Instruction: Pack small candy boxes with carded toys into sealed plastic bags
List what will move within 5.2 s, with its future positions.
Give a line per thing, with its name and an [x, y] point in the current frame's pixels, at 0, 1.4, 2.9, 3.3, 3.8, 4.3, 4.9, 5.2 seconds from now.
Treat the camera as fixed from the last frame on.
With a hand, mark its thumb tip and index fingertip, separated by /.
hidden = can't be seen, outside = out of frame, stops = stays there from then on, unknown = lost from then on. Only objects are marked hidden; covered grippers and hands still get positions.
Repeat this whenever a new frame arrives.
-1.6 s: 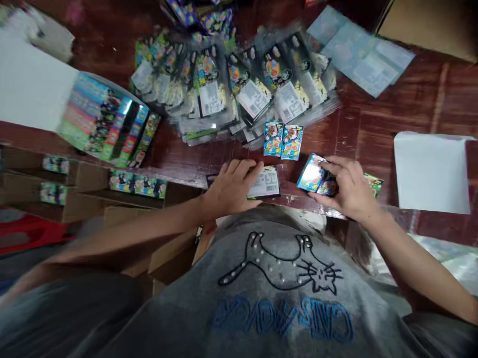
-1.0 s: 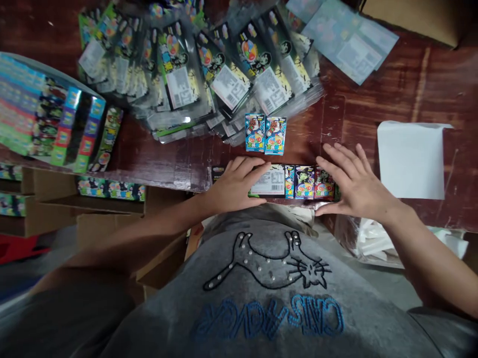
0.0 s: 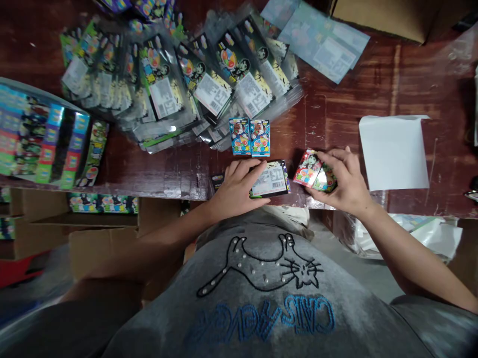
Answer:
printed plastic bag with barcode: [256, 181] [258, 183] [265, 193] [274, 192] [279, 182] [290, 176] [287, 188] [293, 190]
green candy box: [324, 178] [298, 182] [329, 147] [326, 159] [328, 137] [312, 131] hidden hidden
left hand: [266, 198]/[271, 162] [270, 200]/[277, 165] [281, 179]/[300, 143] [286, 181]/[297, 155] [292, 173]/[295, 138] [296, 161]/[282, 131] [284, 167]/[284, 164] [293, 167]/[293, 165]
right hand: [307, 190]/[314, 153] [304, 201]/[299, 166] [335, 174]/[344, 116] [338, 181]/[323, 128] [346, 160]/[329, 96] [324, 159]/[317, 116] [306, 180]/[305, 171] [312, 180]/[309, 171]

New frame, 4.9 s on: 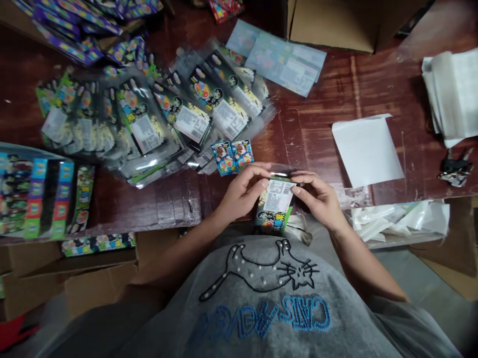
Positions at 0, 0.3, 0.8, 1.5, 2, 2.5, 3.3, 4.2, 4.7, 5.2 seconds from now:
printed plastic bag with barcode: [275, 204] [280, 205] [286, 204] [306, 202] [305, 199] [312, 194] [312, 194] [316, 193] [301, 205] [231, 185]
white sticker sheet: [367, 149] [367, 149] [367, 149] [342, 171] [335, 172] [330, 168] [317, 156] stops
left hand: [270, 183]/[269, 179] [278, 181]/[277, 179] [287, 186]/[285, 181] [311, 180]/[311, 180] [310, 180]/[310, 177] [321, 155]/[319, 130] [322, 140]/[315, 111] [323, 178]/[328, 175] [309, 187]/[311, 181] [194, 182]/[166, 156]
right hand: [291, 191]/[290, 183] [297, 191]/[292, 183] [306, 191]/[300, 190] [337, 150]/[340, 142] [336, 148]/[338, 145] [338, 152]/[338, 142] [340, 133]/[334, 143] [359, 150]/[362, 125] [318, 188]/[339, 140] [283, 203]/[315, 146]

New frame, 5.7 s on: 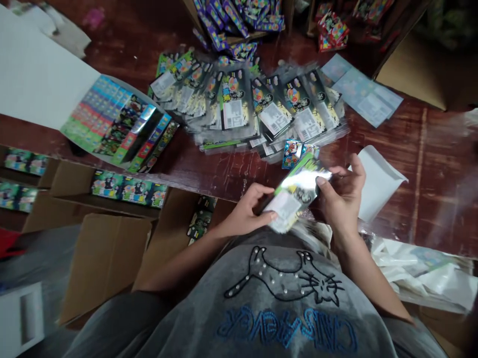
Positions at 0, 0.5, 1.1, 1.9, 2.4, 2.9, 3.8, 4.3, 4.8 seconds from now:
printed plastic bag with barcode: [296, 193] [288, 203] [278, 200] [278, 202] [277, 203] [252, 195] hidden hidden hidden
printed plastic bag with barcode: hidden hidden hidden hidden hidden hidden [268, 108] [284, 91] [251, 170]
left hand: [279, 214]/[274, 193] [281, 195]/[283, 169] [274, 174]/[275, 169] [276, 183]/[279, 176] [277, 184]/[277, 179] [262, 200]/[271, 200] [150, 116]/[113, 94] [148, 112]/[97, 91] [258, 168]/[261, 168]
right hand: [316, 180]/[353, 153] [306, 188]/[343, 159] [297, 183]/[340, 146] [297, 184]/[314, 143] [285, 179]/[285, 169] [271, 182]/[255, 167] [277, 122]/[294, 103] [304, 79]/[303, 84] [259, 149]/[254, 132]

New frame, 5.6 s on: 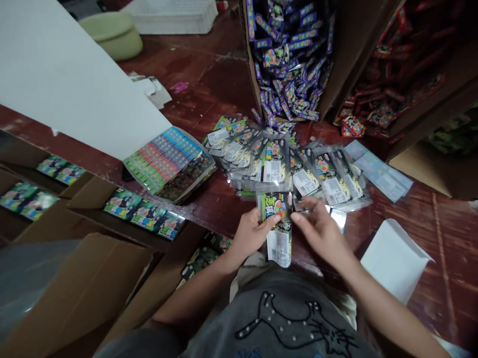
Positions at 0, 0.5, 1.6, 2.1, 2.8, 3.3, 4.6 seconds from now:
printed plastic bag with barcode: [276, 225] [273, 216] [265, 208] [265, 208] [265, 208] [271, 215] [295, 249]
blue candy box: [338, 219] [338, 219] [353, 228] [334, 235] [340, 231] [344, 227] [335, 263]
purple candy box: hidden hidden hidden [354, 238] [357, 235] [360, 233] [350, 273]
red candy box: hidden hidden [393, 237] [374, 235] [366, 238] [372, 241] [372, 241]
green candy box: hidden hidden hidden hidden [447, 156] [391, 253] [391, 253]
left hand: [280, 215]/[279, 213] [260, 165]/[255, 149] [359, 231]/[367, 217] [336, 246]/[354, 225] [360, 249]/[373, 235] [266, 233]/[295, 230] [307, 270]/[318, 240]
right hand: [292, 215]/[295, 207] [291, 201]/[296, 197] [379, 234]/[394, 225] [370, 229]/[377, 223] [454, 166]/[453, 158] [391, 282]/[419, 239] [332, 280]/[335, 250]

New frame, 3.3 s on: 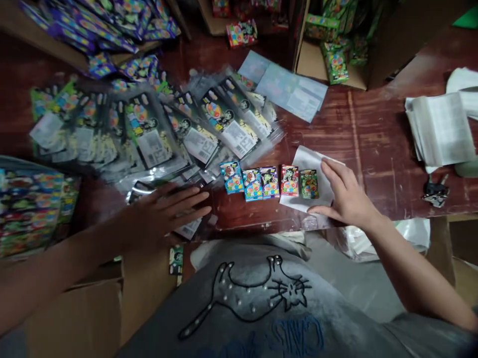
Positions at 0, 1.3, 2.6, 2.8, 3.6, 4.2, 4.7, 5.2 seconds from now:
printed plastic bag with barcode: [170, 209] [210, 230] [229, 223] [229, 224] [218, 225] [227, 219] [265, 209] [265, 219]
blue candy box: [252, 184] [254, 223] hidden hidden hidden hidden hidden hidden
purple candy box: [270, 182] [271, 224] [260, 217] [260, 217] hidden hidden hidden hidden
red candy box: [290, 180] [290, 180] [289, 186] [280, 210] [251, 216] hidden hidden hidden
green candy box: [308, 183] [308, 183] [298, 208] [296, 212] [265, 213] [266, 207] [269, 172] hidden
left hand: [183, 226]/[209, 210] [240, 237]/[239, 207] [252, 234]/[250, 204] [250, 236]/[246, 205] [245, 236]/[238, 204] [253, 226]/[244, 194] [260, 188]/[241, 158] [260, 203]/[245, 182]
right hand: [306, 214]/[318, 164] [262, 235]/[253, 210] [290, 206]/[284, 174] [281, 230]/[271, 205] [273, 238]/[259, 189] [276, 222]/[258, 196] [287, 194]/[288, 166] [284, 205]/[292, 190]

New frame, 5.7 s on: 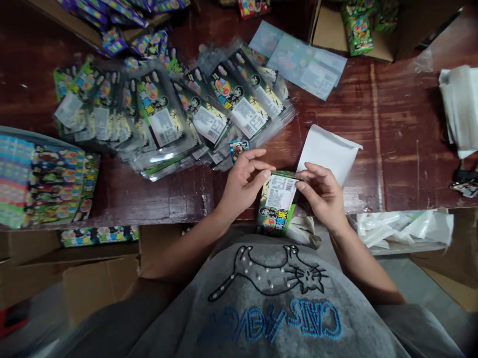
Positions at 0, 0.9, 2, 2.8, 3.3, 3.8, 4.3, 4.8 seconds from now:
white sticker sheet: [327, 161] [327, 161] [323, 173] [320, 164] [313, 159] stops
printed plastic bag with barcode: [278, 202] [290, 204] [296, 185] [296, 185] [296, 188] [291, 199] [279, 207] [275, 212]
left hand: [270, 173]/[268, 158] [294, 181]/[292, 178] [306, 144]/[308, 135] [314, 127]/[299, 146] [304, 162]/[309, 162] [310, 171]/[305, 169] [287, 186]/[281, 180] [279, 185]/[283, 181]
right hand: [300, 185]/[301, 170] [339, 145]/[332, 147] [320, 139]/[322, 142] [318, 128]/[326, 101] [332, 146]/[346, 113] [320, 170]/[349, 124] [298, 185]/[343, 135] [287, 190]/[298, 135]

